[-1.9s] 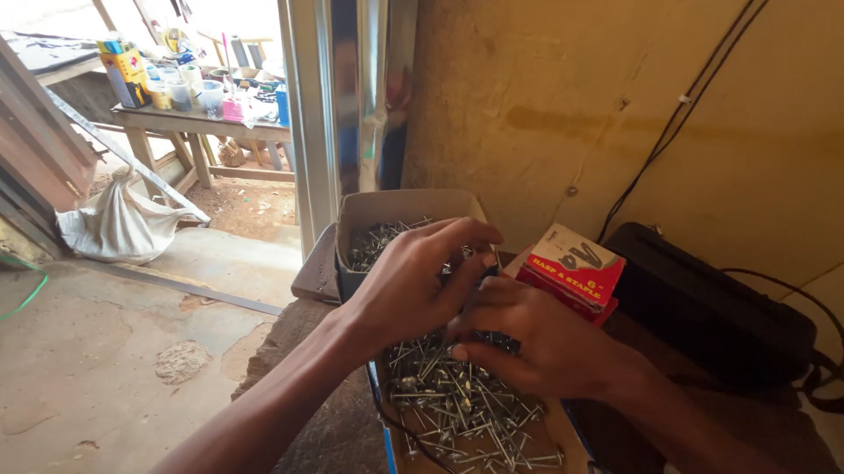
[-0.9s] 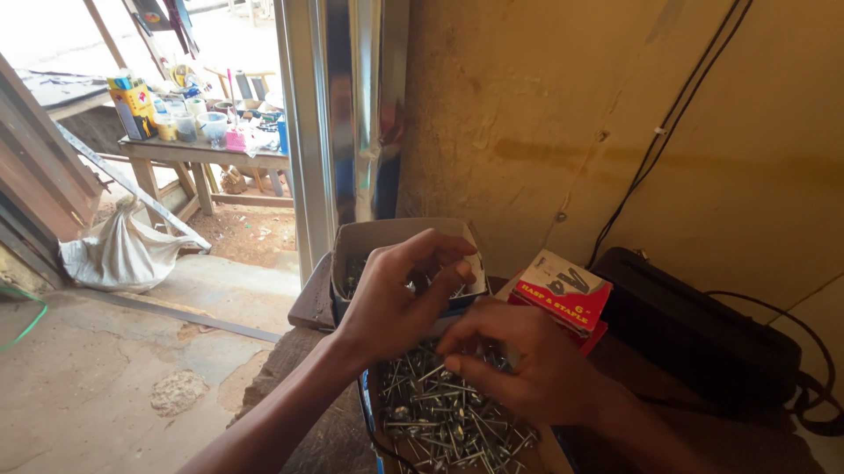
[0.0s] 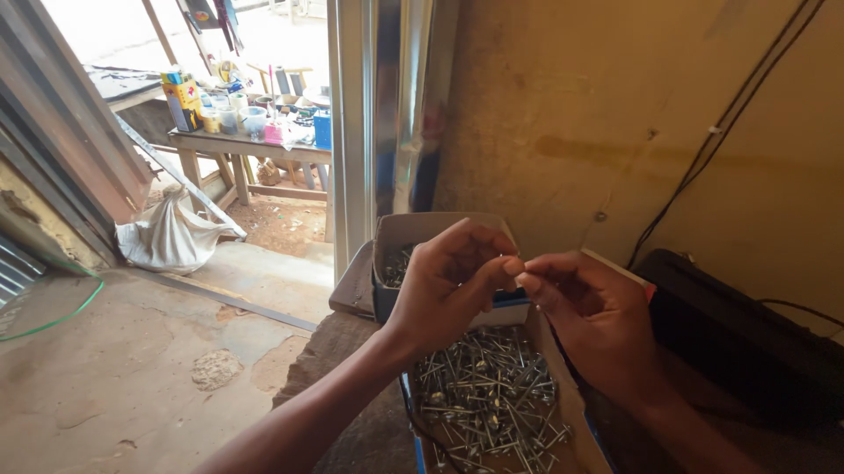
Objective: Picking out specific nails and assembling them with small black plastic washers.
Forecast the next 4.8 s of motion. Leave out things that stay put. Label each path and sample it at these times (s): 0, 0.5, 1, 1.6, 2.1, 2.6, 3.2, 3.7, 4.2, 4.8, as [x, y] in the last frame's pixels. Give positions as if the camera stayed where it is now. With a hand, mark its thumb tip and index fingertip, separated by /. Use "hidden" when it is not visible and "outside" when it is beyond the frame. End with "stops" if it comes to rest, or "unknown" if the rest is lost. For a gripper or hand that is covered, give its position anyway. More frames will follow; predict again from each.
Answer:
silver roofing nail: [520, 267] [521, 248] [530, 258] [533, 256] [531, 255] [530, 250] [530, 248] [535, 249] [553, 250] [550, 239]
left hand: [510, 263]/[507, 253] [499, 257]/[502, 234] [511, 263]/[516, 253] [520, 269]/[513, 251] [516, 262]/[510, 248] [509, 262]/[513, 243] [509, 258]/[509, 241] [514, 259]/[513, 240] [541, 265]/[538, 255] [534, 245]/[531, 236]
right hand: [532, 284]/[528, 268] [545, 264]/[548, 250] [551, 274]/[544, 259] [555, 269]/[550, 263] [554, 272]/[549, 248] [556, 268]/[552, 252] [559, 261]/[557, 251] [566, 257]/[560, 252] [577, 244]/[571, 244] [578, 245]/[570, 245]

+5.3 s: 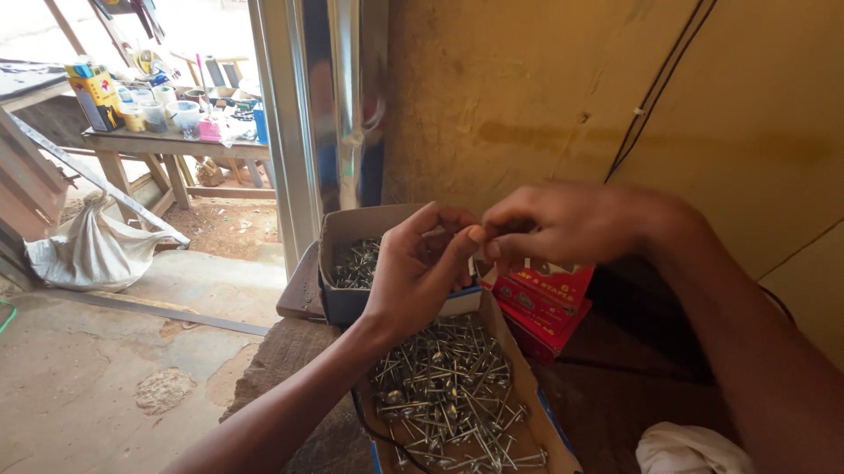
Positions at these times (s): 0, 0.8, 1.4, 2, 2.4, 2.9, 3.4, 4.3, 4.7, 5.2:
silver roofing nail: [483, 233] [460, 229] [484, 218] [474, 220] [477, 222] [486, 218] [488, 222] [488, 226] stops
left hand: [476, 235]/[479, 230] [449, 215]/[458, 212] [466, 234]/[467, 219] [461, 231]/[460, 215] [463, 235]/[463, 218] [469, 233]/[467, 220] [469, 230]/[468, 221] [473, 225]/[474, 223] [474, 228]/[472, 220] [480, 240]/[475, 232]
right hand: [484, 253]/[486, 262] [472, 243]/[458, 243] [498, 224]/[490, 220] [495, 235]/[490, 224] [505, 230]/[496, 221] [512, 218]/[502, 220] [517, 219]/[507, 231] [513, 227]/[503, 230] [516, 221]/[508, 237] [519, 220]/[508, 225]

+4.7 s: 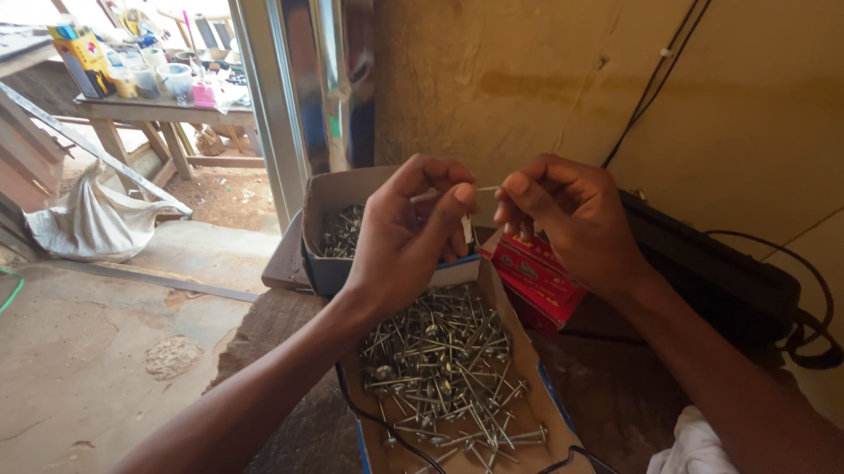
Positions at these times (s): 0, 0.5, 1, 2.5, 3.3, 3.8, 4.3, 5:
silver roofing nail: [487, 190] [490, 193] [491, 201] [487, 206] [469, 192] [472, 190] [484, 196] [470, 199]
left hand: [467, 194]/[466, 185] [474, 207]/[469, 199] [481, 215]/[472, 215] [486, 222]/[487, 195] [472, 209]/[460, 178] [472, 206]/[471, 182] [487, 213]/[480, 165] [467, 204]/[464, 165]
right hand: [517, 185]/[508, 204] [519, 184]/[507, 190] [518, 189]/[507, 207] [502, 211]/[491, 197] [495, 212]/[484, 199] [509, 203]/[502, 189] [501, 218]/[496, 199] [502, 215]/[494, 203]

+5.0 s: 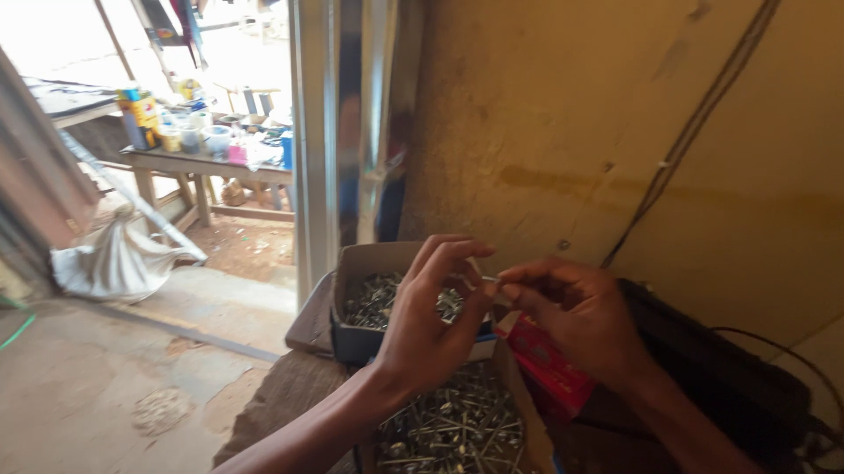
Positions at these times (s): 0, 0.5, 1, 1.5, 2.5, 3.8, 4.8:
left hand: [489, 285]/[488, 251] [482, 283]/[486, 252] [479, 285]/[492, 273] [504, 422]/[511, 405] [483, 278]/[484, 276] [488, 281]/[490, 272] [497, 295]/[491, 275]
right hand: [517, 295]/[510, 282] [518, 293]/[508, 287] [515, 294]/[505, 284] [521, 287]/[508, 279] [503, 326]/[499, 296] [508, 299]/[495, 288] [503, 303]/[494, 297]

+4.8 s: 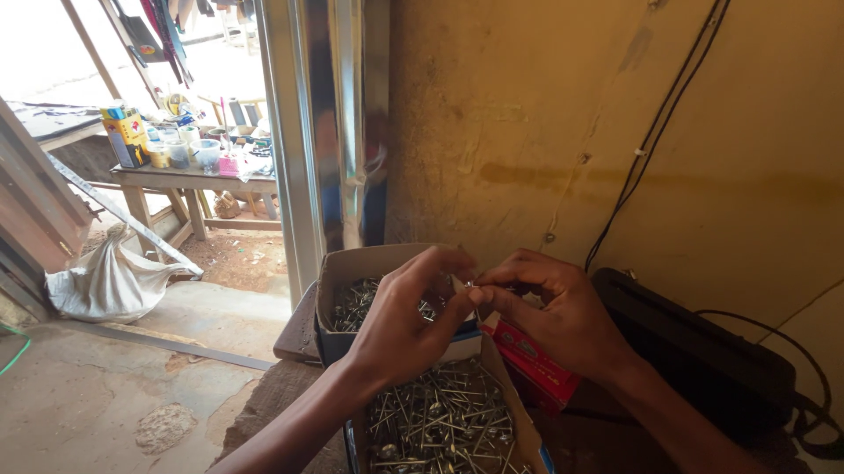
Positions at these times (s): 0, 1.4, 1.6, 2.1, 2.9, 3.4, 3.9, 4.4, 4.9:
left hand: [476, 292]/[470, 272] [467, 280]/[463, 266] [468, 277]/[464, 266] [462, 273]/[459, 266] [456, 265]/[446, 274] [459, 274]/[451, 262] [462, 273]/[452, 276] [460, 276]/[448, 263] [458, 267]/[452, 272]
right hand: [485, 300]/[476, 294] [499, 283]/[490, 278] [499, 283]/[489, 280] [499, 283]/[488, 278] [504, 280]/[494, 280] [503, 278]/[493, 283] stops

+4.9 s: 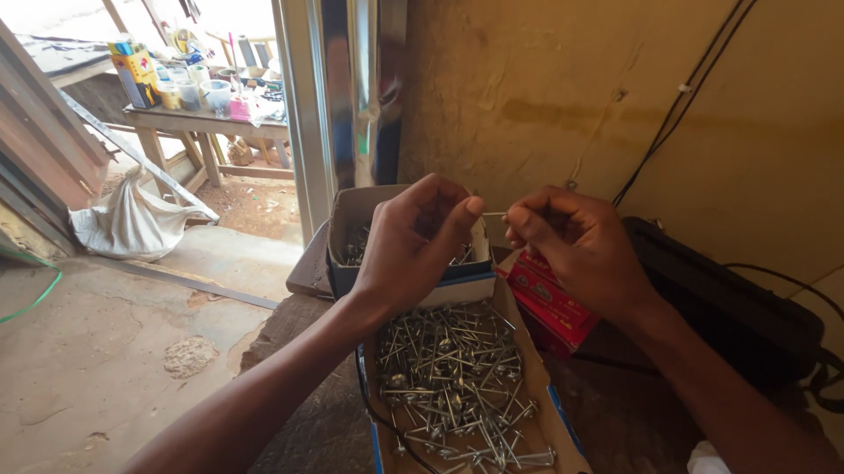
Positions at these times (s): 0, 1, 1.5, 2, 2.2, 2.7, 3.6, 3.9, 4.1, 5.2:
silver roofing nail: hidden hidden hidden hidden hidden hidden hidden [478, 320] [462, 263] [503, 216]
left hand: [476, 206]/[469, 212] [484, 234]/[482, 234] [447, 190]/[448, 177] [431, 198]/[438, 189] [457, 226]/[463, 228] [514, 358]/[513, 329] [494, 359]/[492, 356] [502, 317]/[495, 312] [477, 253]/[473, 256] [488, 233]/[487, 214]
right hand: [517, 221]/[509, 225] [518, 225]/[511, 225] [521, 223]/[507, 219] [521, 224]/[506, 221] [521, 225]/[505, 222] [519, 227]/[506, 225] [520, 226]/[506, 227] [517, 228]/[505, 227] [517, 231]/[504, 225] [533, 215]/[523, 215]

